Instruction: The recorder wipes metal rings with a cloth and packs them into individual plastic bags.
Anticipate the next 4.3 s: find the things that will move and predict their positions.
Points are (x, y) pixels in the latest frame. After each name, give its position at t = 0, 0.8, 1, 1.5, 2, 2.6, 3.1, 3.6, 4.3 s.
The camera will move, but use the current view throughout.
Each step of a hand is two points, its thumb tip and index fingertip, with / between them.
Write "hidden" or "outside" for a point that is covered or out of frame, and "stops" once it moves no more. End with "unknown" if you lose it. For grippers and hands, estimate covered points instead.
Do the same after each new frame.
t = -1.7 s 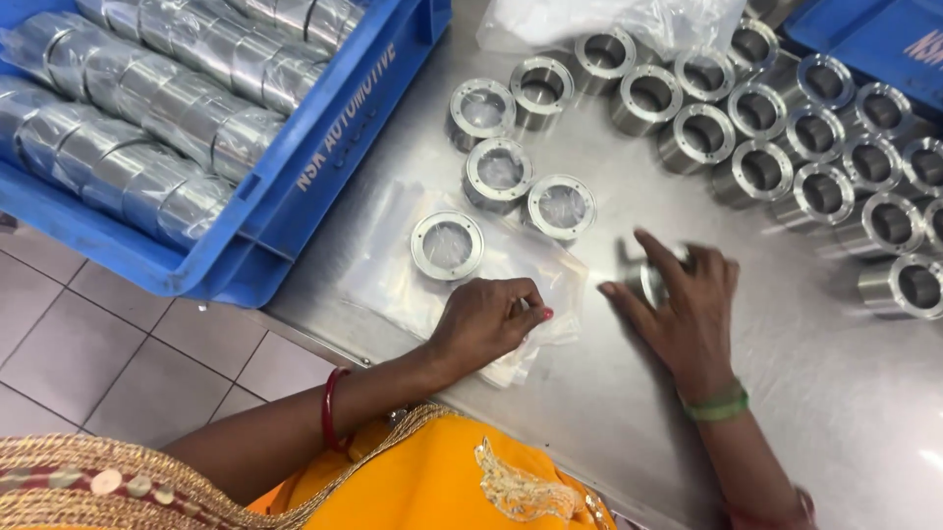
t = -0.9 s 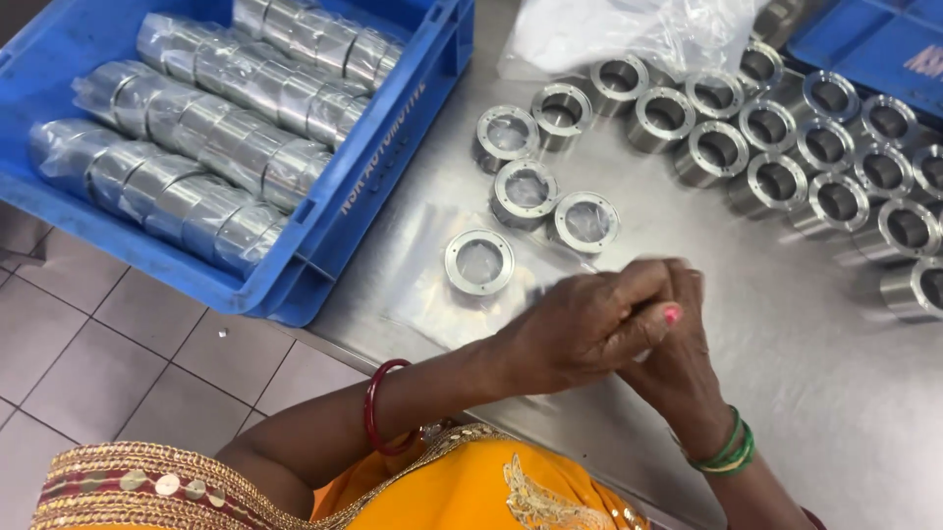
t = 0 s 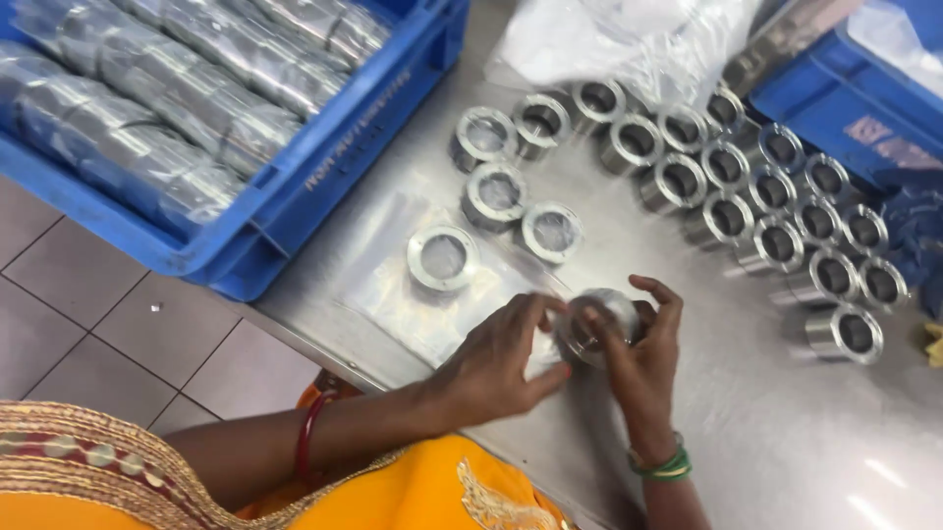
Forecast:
steel ring: (600, 324) (512, 124) (501, 129) stops
steel ring: (539, 124) (595, 230) (609, 258) (645, 327) (572, 352) (541, 358) (538, 348) (579, 321) (548, 233)
clear plastic bag: hidden hidden hidden hidden (524, 370) (499, 354) (591, 382) (578, 318) hidden
left hand: (568, 379)/(555, 318) (512, 383)/(509, 372) (518, 376)/(510, 371) (548, 347)/(535, 344) (520, 339)/(510, 336) (527, 312)/(515, 307) (510, 383)/(528, 325) (551, 361)/(545, 320) (482, 289)/(489, 258)
right hand: (589, 311)/(627, 280) (535, 80)/(543, 102) (551, 130)/(549, 125) (611, 328)/(650, 273) (570, 348)/(590, 313) (532, 346)/(562, 309) (550, 377)/(552, 378) (565, 336)/(591, 304) (547, 290)/(532, 190)

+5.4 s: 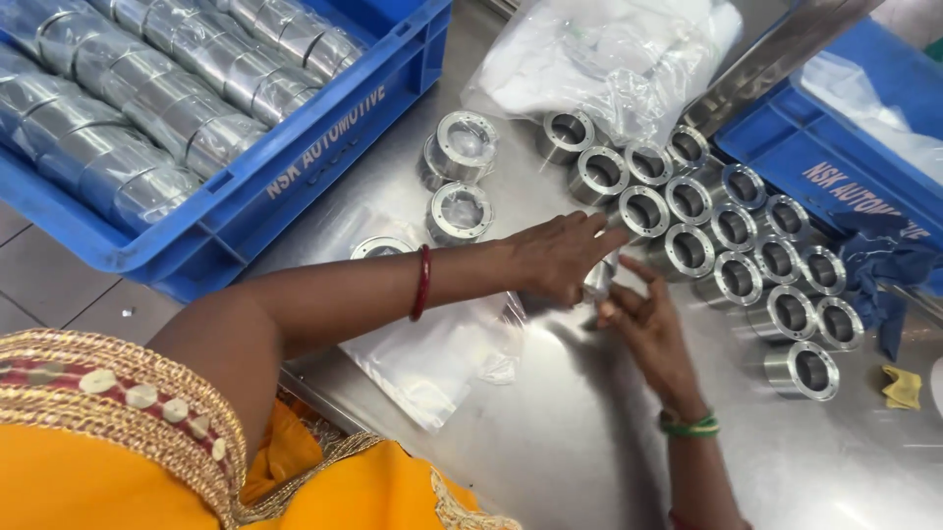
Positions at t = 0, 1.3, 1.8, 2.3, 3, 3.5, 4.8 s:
steel ring: (598, 277) outside hidden hidden hidden hidden hidden
steel ring: (803, 370) (803, 370) (803, 370) (803, 370) (803, 370) (783, 363) hidden
left hand: (583, 302)/(621, 240) outside outside (356, 32)/(356, 32) outside (452, 369)/(459, 334) (546, 331)/(541, 319)

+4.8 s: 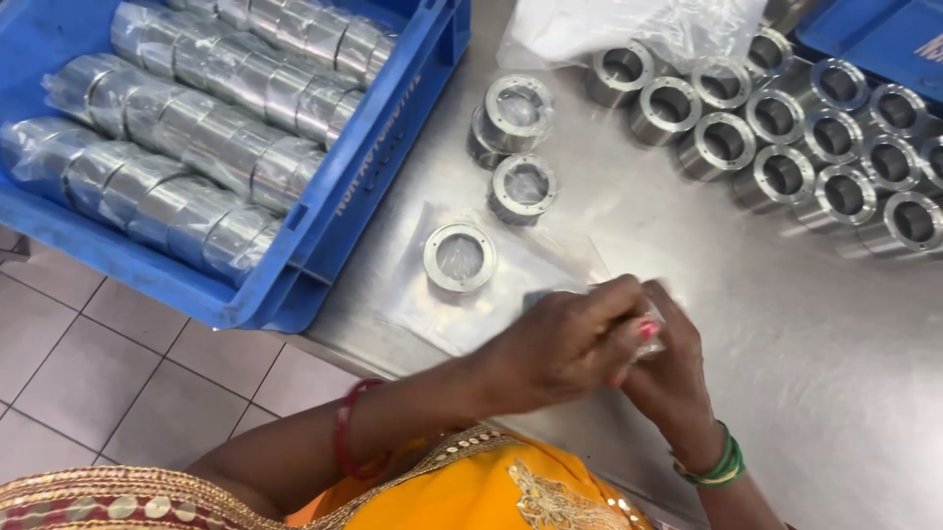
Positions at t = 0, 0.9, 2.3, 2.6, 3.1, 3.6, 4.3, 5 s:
steel ring: hidden (645, 253) (532, 169) stops
steel ring: (719, 146) (719, 146) (715, 297) (583, 322) (603, 310) (627, 297) (610, 193) (582, 178)
steel ring: (776, 177) (776, 177) (776, 177) (776, 177) (776, 177) (776, 177) (776, 177) (657, 310)
left hand: (645, 329)/(633, 311) (570, 400)/(570, 338) (561, 331)/(547, 331) (553, 314)/(541, 314) (667, 348)/(659, 310) (631, 324)/(604, 274) (537, 353)/(544, 347) (558, 325)/(550, 328)
right hand: (584, 336)/(614, 299) (633, 243)/(644, 207) (664, 304)/(715, 251) (583, 322)/(608, 266) (611, 333)/(624, 306) (629, 346)/(629, 310) (659, 160)/(659, 144) (619, 331)/(697, 247)

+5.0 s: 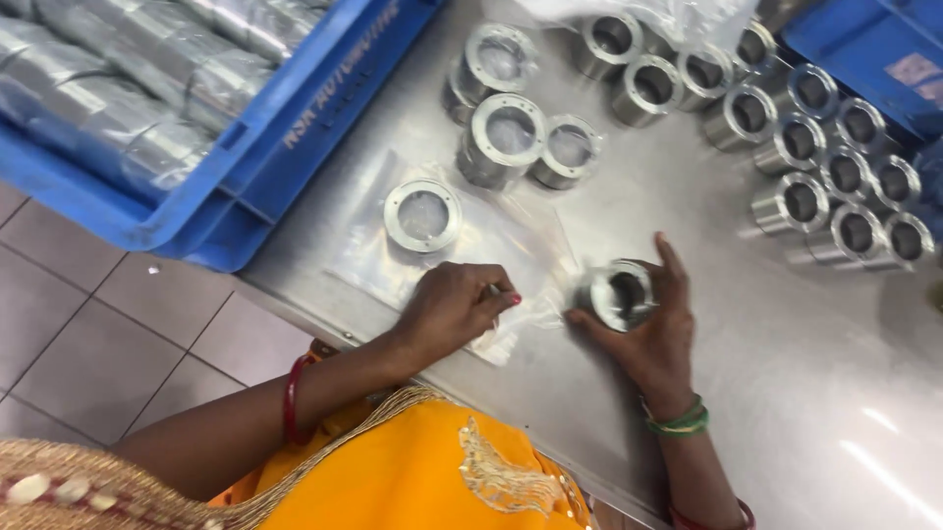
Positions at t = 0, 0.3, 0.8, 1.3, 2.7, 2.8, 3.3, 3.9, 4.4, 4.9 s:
steel ring: (617, 294) (619, 290) (596, 275) (527, 295) (622, 215) (607, 129) (575, 132) stops
steel ring: (650, 88) (650, 88) (650, 88) (650, 88) (650, 88) (650, 88) (663, 71) (675, 269) (532, 322) (570, 333)
steel ring: (607, 41) (607, 41) (607, 41) (607, 41) (607, 41) (607, 41) (613, 38) (668, 207) (666, 286) (666, 286)
clear plastic bag: hidden hidden hidden hidden hidden hidden hidden hidden (491, 345) (606, 340)
left hand: (519, 301)/(510, 303) (521, 304)/(515, 304) (519, 300)/(507, 302) (526, 276)/(509, 269) (537, 402)/(551, 311) (508, 382)/(524, 333) (513, 347)/(503, 342) (529, 333)/(509, 315) (505, 301)/(492, 295) (585, 364)/(590, 317)
right hand: (577, 312)/(664, 237) (576, 331)/(671, 244) (571, 310)/(653, 232) (537, 301)/(568, 268) (630, 193)/(635, 192) (622, 111)/(619, 119) (622, 65)/(629, 35) (626, 271)/(681, 226) (546, 313)/(570, 283) (564, 341)/(580, 306)

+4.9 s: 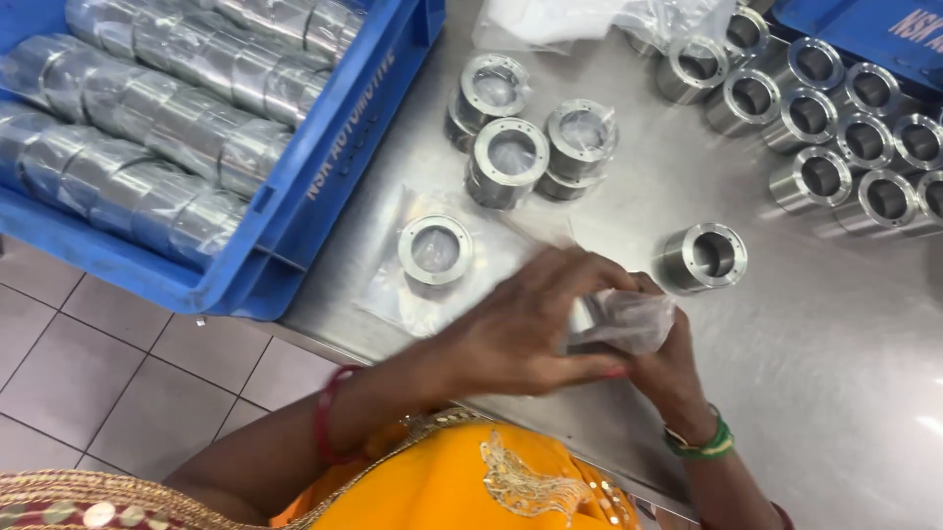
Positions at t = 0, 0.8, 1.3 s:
steel ring: (589, 317) (604, 307) (603, 197)
clear plastic bag: (626, 321) (607, 315) hidden
left hand: (607, 344)/(606, 297) (570, 370)/(560, 313) (502, 341)/(498, 336)
right hand: (587, 329)/(598, 292) (592, 309)/(648, 268) (631, 173)/(642, 150)

